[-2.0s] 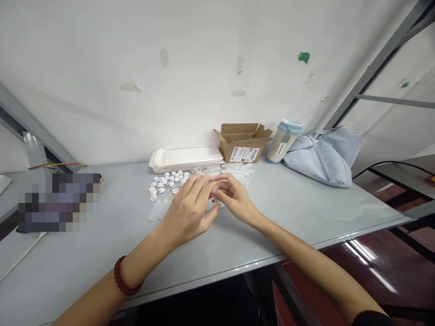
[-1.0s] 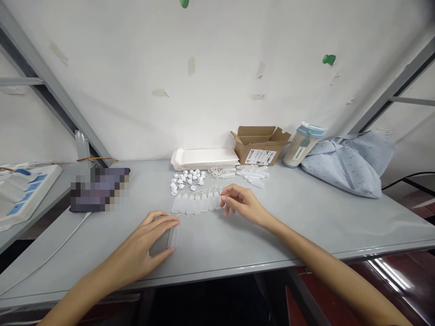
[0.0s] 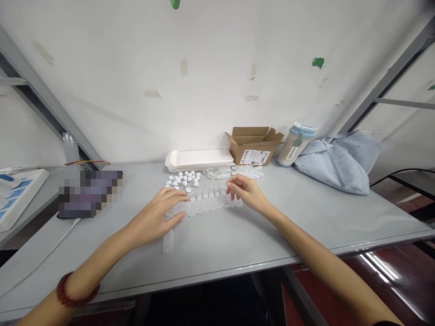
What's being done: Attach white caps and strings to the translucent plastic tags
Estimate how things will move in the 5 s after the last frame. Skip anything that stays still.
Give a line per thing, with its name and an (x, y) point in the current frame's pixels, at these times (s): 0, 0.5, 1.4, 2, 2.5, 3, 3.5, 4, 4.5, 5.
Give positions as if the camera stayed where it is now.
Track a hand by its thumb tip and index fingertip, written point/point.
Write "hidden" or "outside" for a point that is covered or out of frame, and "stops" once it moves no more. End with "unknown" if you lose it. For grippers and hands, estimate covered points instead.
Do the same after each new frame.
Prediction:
translucent plastic tag: hidden hidden hidden hidden (229, 182) (230, 177) (227, 176) (223, 177) (219, 179) (219, 180)
thin white string: hidden hidden hidden hidden hidden (198, 169) (200, 169) (204, 170) (209, 173) (212, 174)
left hand: (185, 213)/(190, 201) (207, 178)/(213, 179) (193, 177)/(201, 166) (189, 186)/(196, 174) (191, 187)/(197, 180) (196, 188)/(198, 167) (197, 186)/(197, 166) (199, 184)/(203, 167) (207, 192)/(213, 177) (209, 193)/(214, 176)
right hand: (227, 183)/(228, 188) (237, 180)/(223, 177) (239, 185)/(224, 183) (235, 182)/(226, 183) (235, 183)/(227, 180) (235, 180)/(230, 175) (233, 179)/(229, 174) (229, 180)/(229, 175) (227, 184)/(228, 179) (227, 183)/(228, 179)

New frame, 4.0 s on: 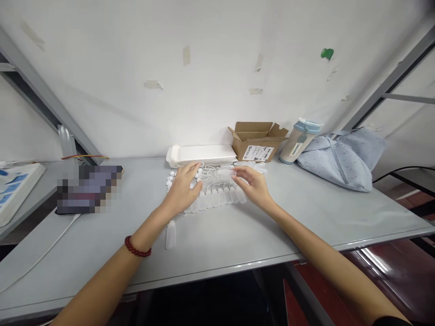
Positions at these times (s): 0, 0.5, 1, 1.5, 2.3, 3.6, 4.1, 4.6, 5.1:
translucent plastic tag: (226, 173) (223, 175) (223, 175) (224, 175) (225, 183) (222, 189) (208, 218) (192, 243) (179, 235)
thin white string: (207, 166) (213, 169) (215, 169) (217, 170) hidden hidden hidden (195, 220) (189, 217)
left hand: (202, 180)/(205, 163) (211, 188)/(216, 173) (212, 189)/(218, 172) (214, 191)/(220, 172) (221, 200)/(232, 179) (222, 198)/(227, 184) (205, 225)/(212, 205) (186, 253)/(196, 229) (177, 244)/(186, 221)
right hand: (233, 176)/(232, 171) (231, 180)/(232, 175) (231, 179)/(232, 175) (232, 178)/(233, 175) (225, 187)/(222, 175) (220, 196)/(220, 183) (211, 215)/(208, 209) (201, 246)/(196, 236) (200, 262)/(189, 244)

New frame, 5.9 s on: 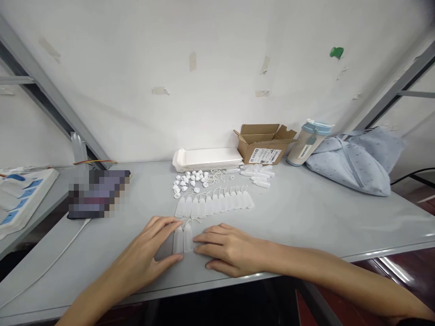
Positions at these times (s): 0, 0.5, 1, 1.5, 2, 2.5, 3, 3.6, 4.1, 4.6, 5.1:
translucent plastic tag: hidden hidden hidden hidden hidden (258, 180) (258, 181) (229, 190) (227, 192) (227, 192) (226, 187)
thin white string: hidden hidden hidden hidden hidden hidden (203, 167) (214, 169) (223, 180) (223, 180) (223, 175)
left hand: (179, 251)/(185, 223) (178, 251)/(181, 224) (174, 254)/(180, 222) (200, 188)/(205, 186) (200, 183)/(210, 183) (200, 185)/(210, 181) (201, 171)/(205, 171) (215, 175)/(213, 174) (226, 184)/(223, 183) (229, 189)/(225, 183) (227, 193)/(224, 180)
right hand: (207, 270)/(196, 253) (206, 269)/(194, 250) (206, 270)/(195, 248) (226, 209)/(221, 207) (254, 176)/(249, 175) (259, 179)/(256, 177) (265, 184)/(259, 181) (233, 197)/(230, 187) stops

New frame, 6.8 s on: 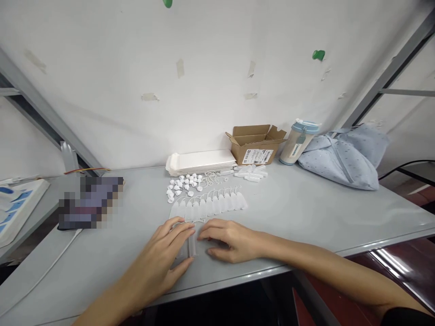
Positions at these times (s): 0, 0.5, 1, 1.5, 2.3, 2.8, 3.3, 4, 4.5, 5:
translucent plastic tag: hidden hidden hidden (251, 176) (249, 180) (240, 180) (229, 179) (222, 191) (223, 195) (223, 191)
thin white string: hidden hidden hidden hidden (198, 172) (195, 168) (209, 177) (214, 185) (218, 183) (221, 181)
left hand: (187, 254)/(197, 231) (184, 254)/(195, 231) (200, 240)/(205, 219) (224, 179)/(221, 184) (198, 173)/(197, 176) (191, 169)/(192, 170) (205, 182)/(208, 184) (213, 190)/(218, 192) (216, 193)/(224, 193) (219, 193)/(224, 191)
right hand: (210, 253)/(197, 244) (210, 257)/(195, 247) (214, 240)/(201, 233) (251, 177)/(247, 174) (250, 183)/(248, 180) (245, 180)/(244, 177) (234, 181)/(231, 181) (226, 192)/(222, 185) (225, 198)/(217, 187) (226, 196)/(222, 187)

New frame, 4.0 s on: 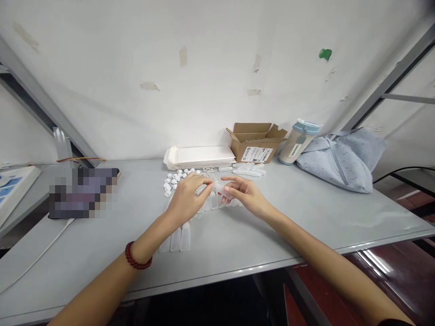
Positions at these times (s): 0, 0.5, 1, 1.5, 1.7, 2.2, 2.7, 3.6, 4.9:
translucent plastic tag: (220, 187) (221, 190) (222, 186) (222, 190) (222, 189) (222, 189) (221, 189) (215, 214) (193, 237)
thin white string: (213, 180) (216, 178) (219, 176) (218, 174) (215, 175) (215, 178) (218, 175) (216, 192) hidden
left hand: (212, 185)/(216, 187) (215, 188)/(222, 188) (218, 188)/(222, 187) (220, 184)/(224, 186) (221, 186)/(224, 193) (221, 187)/(216, 201) (212, 186)/(217, 186) (215, 220)/(220, 201) (191, 246)/(198, 226)
right hand: (225, 188)/(220, 181) (223, 193)/(216, 183) (224, 191)/(220, 182) (223, 196)/(221, 187) (224, 194)/(222, 187) (222, 197)/(221, 184) (222, 194)/(225, 187) (218, 200)/(216, 204) (205, 244)/(201, 237)

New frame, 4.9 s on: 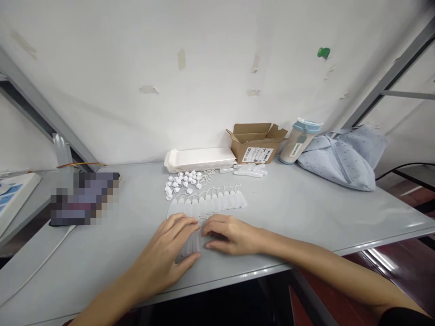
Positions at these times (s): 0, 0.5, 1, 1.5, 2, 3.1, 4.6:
translucent plastic tag: hidden hidden (247, 172) (241, 173) (238, 172) (221, 183) (223, 189)
thin white string: hidden hidden hidden (209, 167) (206, 167) (215, 174) (214, 178)
left hand: (195, 250)/(201, 230) (204, 217)/(209, 208) (207, 180)/(213, 183) (201, 178)/(210, 167) (196, 183)/(205, 167) (212, 189)/(220, 177) (221, 190)/(222, 194)
right hand: (209, 248)/(204, 241) (213, 223)/(211, 225) (249, 174)/(243, 170) (245, 177)/(241, 173) (243, 176)/(238, 171) (228, 186)/(225, 182) (225, 198)/(222, 187)

